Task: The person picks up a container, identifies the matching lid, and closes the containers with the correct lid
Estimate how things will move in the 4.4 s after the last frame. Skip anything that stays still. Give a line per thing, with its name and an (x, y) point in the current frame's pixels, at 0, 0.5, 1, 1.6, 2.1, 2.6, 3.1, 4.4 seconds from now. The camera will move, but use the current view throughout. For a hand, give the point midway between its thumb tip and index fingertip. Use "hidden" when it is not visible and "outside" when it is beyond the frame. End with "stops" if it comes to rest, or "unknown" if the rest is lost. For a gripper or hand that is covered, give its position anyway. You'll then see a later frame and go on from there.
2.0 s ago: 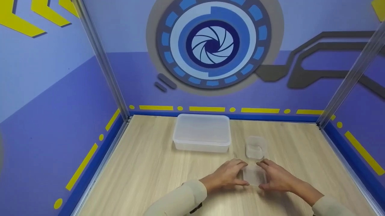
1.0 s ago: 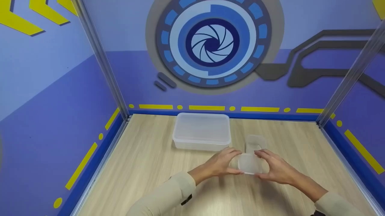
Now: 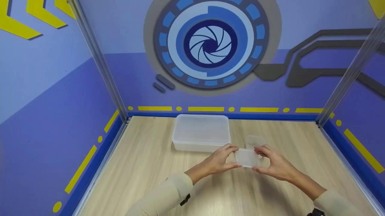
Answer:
left hand: (242, 158) (241, 156) (239, 156) (237, 156) (236, 155) (236, 154) (239, 149) (241, 153)
right hand: (254, 160) (254, 159) (256, 159) (256, 157) (256, 156) (255, 155) (256, 152) (254, 150)

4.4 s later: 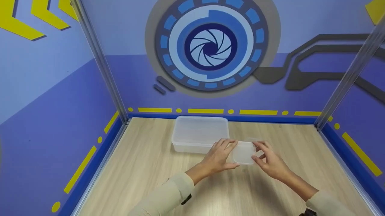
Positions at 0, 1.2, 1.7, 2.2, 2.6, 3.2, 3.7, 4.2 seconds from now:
small translucent square lid: (244, 153) (249, 148) (252, 141) (254, 138) (256, 136) (256, 139) (255, 143) (255, 145)
left hand: (240, 155) (245, 150) (246, 144) (250, 140) (251, 138) (252, 139) (252, 143) (251, 146)
right hand: (253, 152) (255, 151) (257, 145) (260, 141) (263, 139) (264, 142) (263, 146) (263, 148)

